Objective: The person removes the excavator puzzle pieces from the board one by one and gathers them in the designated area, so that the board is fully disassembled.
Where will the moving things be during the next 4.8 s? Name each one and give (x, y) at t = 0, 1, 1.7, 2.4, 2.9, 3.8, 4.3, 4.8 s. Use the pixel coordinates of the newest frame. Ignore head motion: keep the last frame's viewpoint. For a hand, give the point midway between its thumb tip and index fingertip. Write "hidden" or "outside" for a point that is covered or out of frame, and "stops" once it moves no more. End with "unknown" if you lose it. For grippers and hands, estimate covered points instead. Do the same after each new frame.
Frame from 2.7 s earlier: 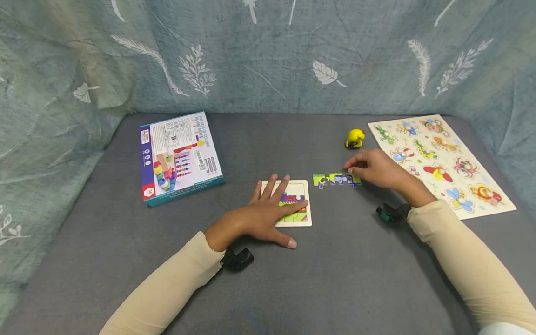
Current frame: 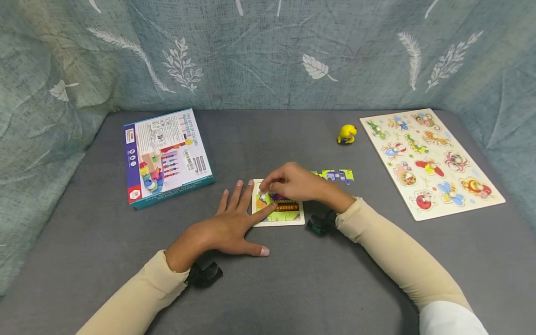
green and orange puzzle piece: (264, 200) (264, 198) (265, 198) (272, 191) (281, 188) (297, 187) (309, 188) (313, 188)
right hand: (255, 187) (251, 186) (251, 193) (259, 183) (268, 181) (284, 181) (293, 180) (296, 180)

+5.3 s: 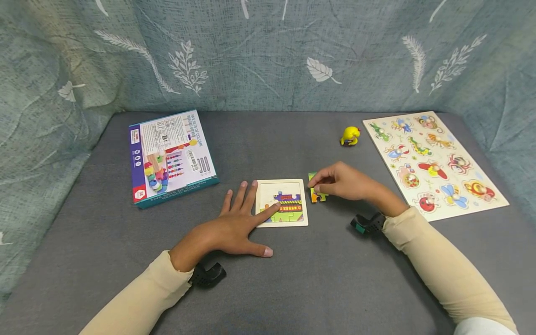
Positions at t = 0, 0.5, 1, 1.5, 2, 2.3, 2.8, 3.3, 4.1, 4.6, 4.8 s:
left hand: (266, 224) (266, 224) (266, 224) (266, 223) (266, 223) (268, 220) (275, 212) (280, 220) stops
right hand: (301, 188) (302, 188) (303, 185) (305, 184) (299, 180) (291, 180) (279, 180) (275, 183) (270, 183) stops

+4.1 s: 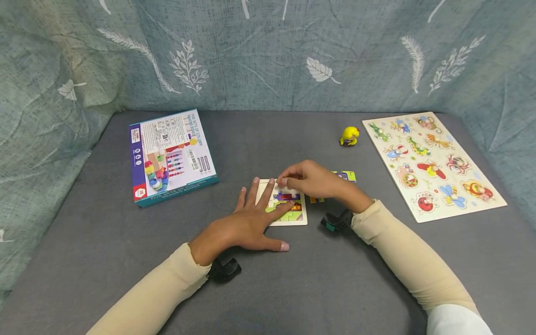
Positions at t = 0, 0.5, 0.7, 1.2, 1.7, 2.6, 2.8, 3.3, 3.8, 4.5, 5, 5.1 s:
purple and orange puzzle piece: (281, 198) (281, 198) (281, 198) (281, 198) (279, 198) (279, 198) (280, 198) (289, 191) (298, 188) (307, 189) (318, 189) (320, 190)
right hand: (271, 182) (271, 183) (270, 183) (269, 181) (268, 184) (267, 194) (267, 192) (273, 180) (282, 177) (290, 177) (304, 179) (306, 179)

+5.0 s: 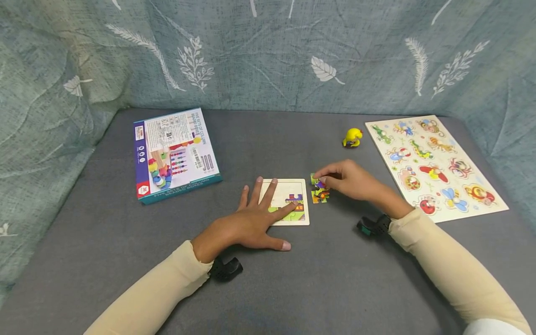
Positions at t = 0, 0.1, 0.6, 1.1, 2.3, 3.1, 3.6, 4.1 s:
purple and orange puzzle piece: (322, 189) (324, 190) (335, 192) (338, 197) stops
left hand: (283, 222) (283, 222) (283, 222) (283, 221) (282, 222) (285, 216) (294, 219) (293, 227)
right hand: (307, 179) (309, 179) (319, 182) (322, 185) (322, 180) (295, 183) (287, 180) (283, 180)

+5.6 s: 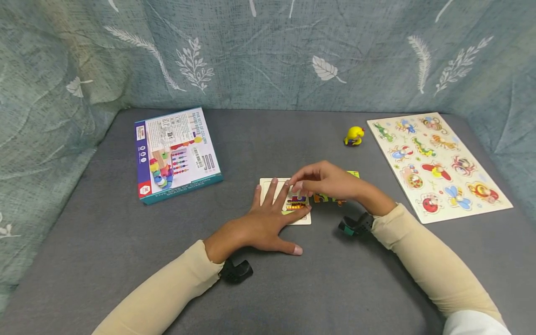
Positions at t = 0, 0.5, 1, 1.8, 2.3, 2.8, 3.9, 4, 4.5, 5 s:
purple and red striped puzzle piece: (297, 198) (297, 198) (297, 198) (305, 191) (322, 189) (337, 189) (354, 194) stops
right hand: (283, 185) (282, 190) (284, 195) (293, 185) (309, 183) (323, 185) (339, 187) stops

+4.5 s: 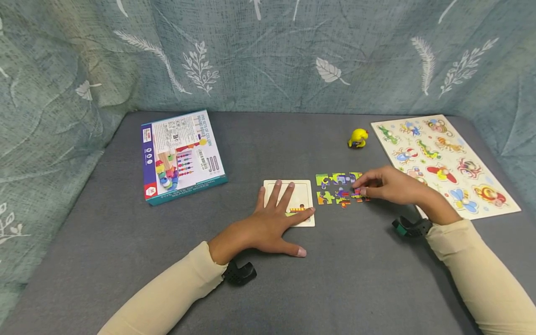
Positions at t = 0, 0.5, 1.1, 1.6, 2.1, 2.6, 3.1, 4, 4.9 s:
left hand: (298, 228) (299, 228) (296, 226) (271, 226) (271, 234) stops
right hand: (343, 190) (345, 187) (334, 175) (308, 178) (283, 185) (272, 194) (269, 200) (268, 204) (267, 197)

